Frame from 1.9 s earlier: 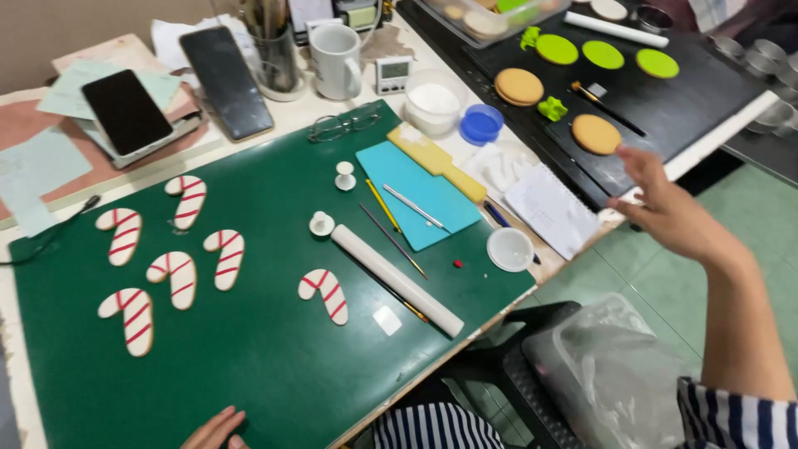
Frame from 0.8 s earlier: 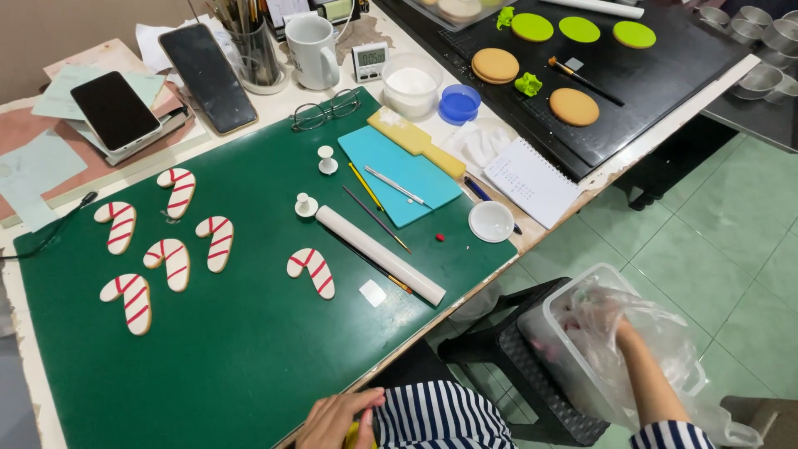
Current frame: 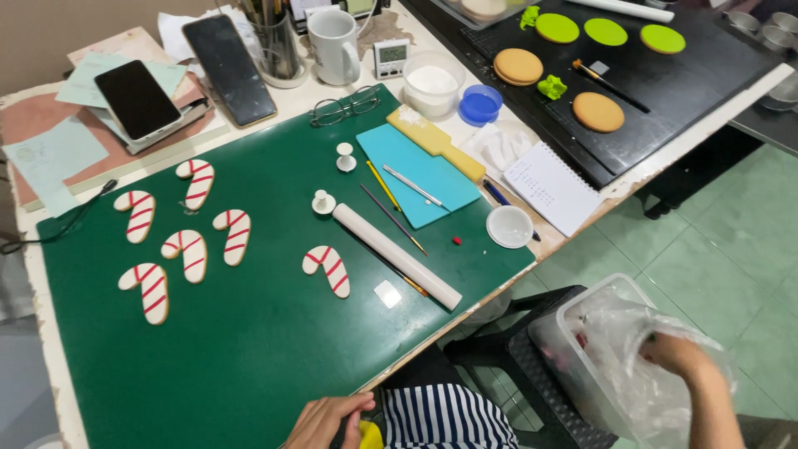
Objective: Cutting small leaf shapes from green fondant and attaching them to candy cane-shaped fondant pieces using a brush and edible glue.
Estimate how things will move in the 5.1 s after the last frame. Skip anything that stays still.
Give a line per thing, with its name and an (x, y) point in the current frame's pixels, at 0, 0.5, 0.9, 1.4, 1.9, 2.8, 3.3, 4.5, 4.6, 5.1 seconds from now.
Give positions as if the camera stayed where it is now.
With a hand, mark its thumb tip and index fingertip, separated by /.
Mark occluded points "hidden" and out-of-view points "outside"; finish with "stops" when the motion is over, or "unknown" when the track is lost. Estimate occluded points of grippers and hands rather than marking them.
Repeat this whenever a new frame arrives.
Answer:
green fondant piece: hidden (381, 360) (298, 376) (305, 369) (305, 369) (297, 381) (280, 386) (270, 378) stops
white rolling pin: (397, 257) (397, 257) (384, 252) (348, 264) (283, 386) (321, 413) (290, 411) (259, 386) (266, 398) (261, 393)
clear plastic bag: (651, 362) (626, 348) hidden hidden hidden hidden hidden hidden hidden hidden
left hand: (357, 409)/(372, 393) (315, 404)/(321, 374) (295, 395)/(295, 365) (263, 389)/(226, 352) (239, 389)/(198, 352) (290, 448)/(279, 422) outside/(253, 424) (228, 376)/(176, 336) (247, 396)/(203, 353) (235, 394)/(189, 354)
right hand: (651, 353)/(650, 361) (374, 371)/(359, 360) (401, 283)/(400, 257) (376, 287)/(395, 297) (299, 351)/(299, 344) (294, 367)/(296, 370) (284, 350)/(275, 347) (257, 328)/(229, 301) (267, 354)/(236, 325) (254, 340)/(227, 311)

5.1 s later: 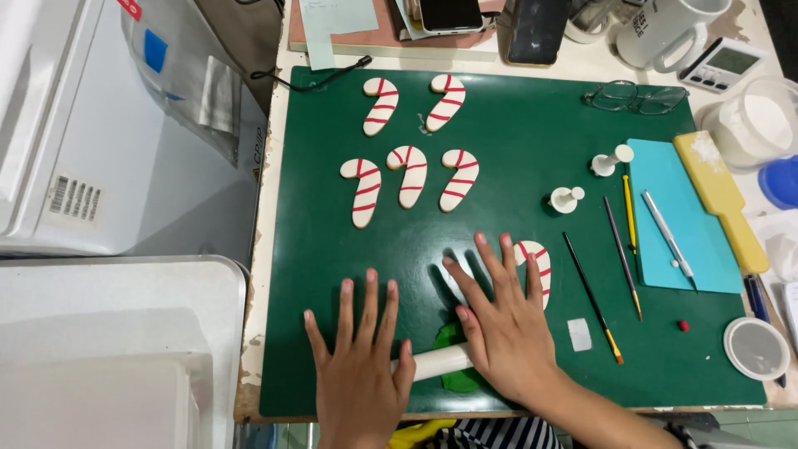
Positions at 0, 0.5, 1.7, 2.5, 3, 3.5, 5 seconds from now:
white rolling pin: (443, 362) (445, 402) (447, 384) outside (458, 443) (441, 368) (440, 401)
left hand: (409, 341)/(394, 282) (423, 423)/(424, 392) (435, 375)/(415, 313) outside/(404, 448) outside/(416, 421) (438, 386)/(419, 326) (426, 420)/(412, 391)
right hand: (460, 309)/(447, 262) (462, 348)/(456, 336) (478, 339)/(461, 298) (469, 426)/(463, 394) (471, 359)/(472, 351) (463, 329)/(445, 288) (474, 368)/(462, 310)

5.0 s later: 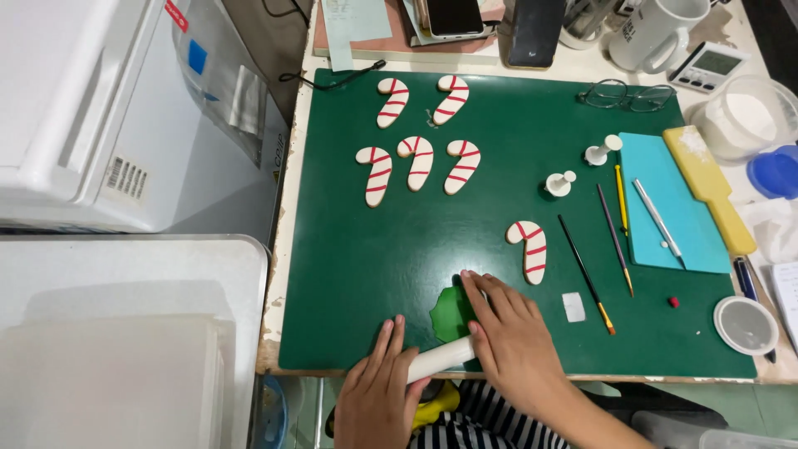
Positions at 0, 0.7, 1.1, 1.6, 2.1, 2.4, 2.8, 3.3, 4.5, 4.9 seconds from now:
white rolling pin: (441, 358) (445, 369) (441, 329) (434, 300) (429, 299) (438, 330) (434, 308) (421, 279) (455, 332) (466, 356)
left hand: (429, 381)/(417, 353) (410, 397)/(410, 369) (440, 352)/(402, 293) (397, 292)/(386, 241) (393, 291)/(374, 237) (410, 344)/(393, 293) (397, 302)/(387, 257) (374, 258)/(367, 204) (417, 324)/(406, 273) (432, 359)/(426, 311)
right hand: (472, 324)/(463, 274) (491, 294)/(489, 270) (468, 295)/(457, 250) (450, 259)/(438, 212) (447, 264)/(440, 214) (471, 303)/(463, 254) (452, 280)/(443, 231) (428, 223)/(415, 184) (506, 341)/(470, 314) (509, 363)/(481, 339)

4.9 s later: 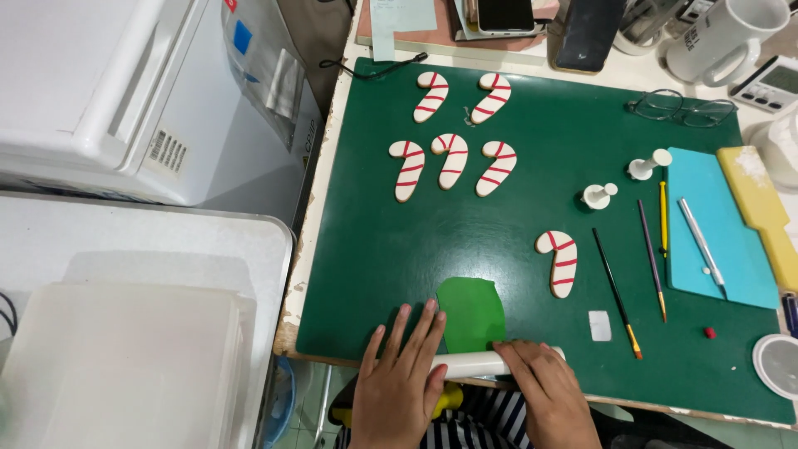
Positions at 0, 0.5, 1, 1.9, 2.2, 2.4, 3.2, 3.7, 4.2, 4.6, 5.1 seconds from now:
white rolling pin: (480, 363) (460, 338) (446, 285) (450, 306) (469, 363) (459, 328) (455, 262) (482, 311) (481, 347) (458, 374) (478, 316)
left hand: (446, 362)/(445, 312) (433, 298)/(414, 247) (420, 228)/(406, 173) (434, 170)/(409, 121) (466, 337)/(431, 260) (449, 306)/(417, 242) (398, 177)/(421, 123) (442, 249)/(438, 191) (427, 323)/(438, 272) (431, 366)/(437, 311) (454, 288)/(452, 230)
right hand: (524, 375)/(497, 347) (485, 318)/(487, 269) (479, 235)/(474, 198) (479, 306)/(462, 277) (479, 355)/(461, 319) (469, 314)/(457, 275) (458, 235)/(462, 232) (513, 333)/(476, 287) (493, 369)/(475, 334) (493, 390)/(480, 354) (495, 289)/(495, 246)

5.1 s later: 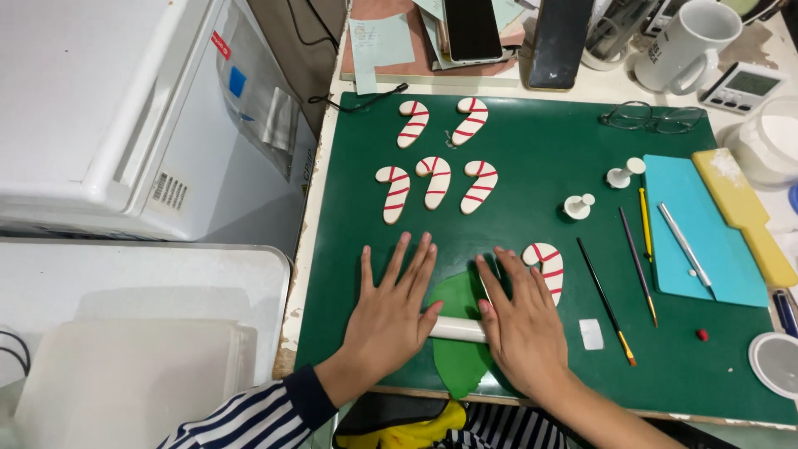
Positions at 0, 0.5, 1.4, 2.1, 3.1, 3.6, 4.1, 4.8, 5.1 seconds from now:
green fondant piece: (459, 334) (459, 334) (461, 328) (461, 328) (464, 309) (480, 343) (452, 315) (438, 313) (444, 313)
white rolling pin: (458, 329) (446, 281) (439, 257) (500, 245) (670, 318) stops
left hand: (444, 302)/(437, 246) (427, 229)/(426, 179) (381, 196)/(413, 140) (459, 358)/(488, 319) (465, 355)/(461, 348) (394, 291)/(482, 312) (388, 295)/(421, 266) (358, 294)/(381, 262) (340, 295)/(356, 257)
right hand: (483, 302)/(480, 260) (474, 227)/(480, 186) (474, 181)/(469, 169) (540, 289)/(541, 276) (463, 371)/(457, 326) (523, 389)/(493, 381) (512, 341)/(492, 319) (414, 395)/(458, 303) (362, 399)/(397, 300)

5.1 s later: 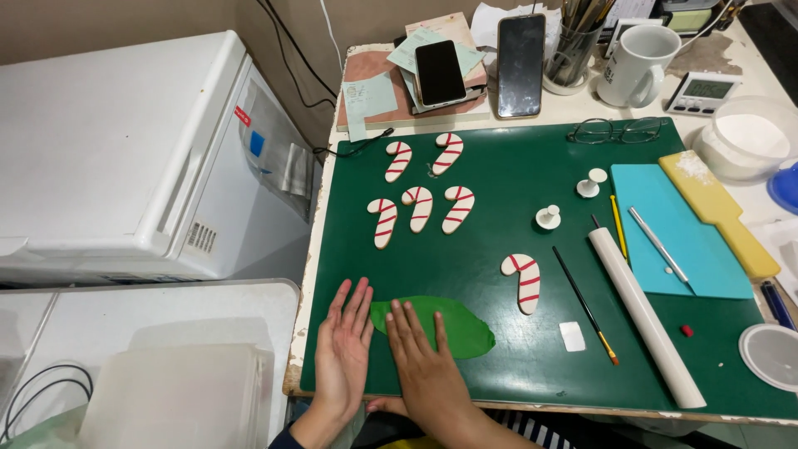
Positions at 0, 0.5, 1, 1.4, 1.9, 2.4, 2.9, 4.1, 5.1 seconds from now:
white rolling pin: (645, 316) (645, 316) (638, 308) (557, 297) (452, 332) (471, 310) (459, 317) (619, 297) (593, 270)
white plunger cutter: (549, 217) (549, 217) (549, 217) (549, 217) (549, 217) (549, 217) (549, 217) (549, 217) (490, 236)
left hand: (332, 311)/(349, 279) (439, 368)/(443, 315) (492, 418)/(507, 352) (480, 389)/(483, 328) (463, 313)/(463, 263) (465, 264)/(471, 219) (451, 257)/(458, 209) (467, 405)/(462, 337) (435, 302)/(443, 258)
right hand: (363, 410)/(387, 315) (420, 385)/(449, 308) (626, 341)/(641, 306) (586, 351)/(586, 305) (475, 332)/(476, 286) (500, 283)/(496, 257) (501, 338)/(466, 301) (642, 352)/(649, 309) (514, 233)/(501, 208)

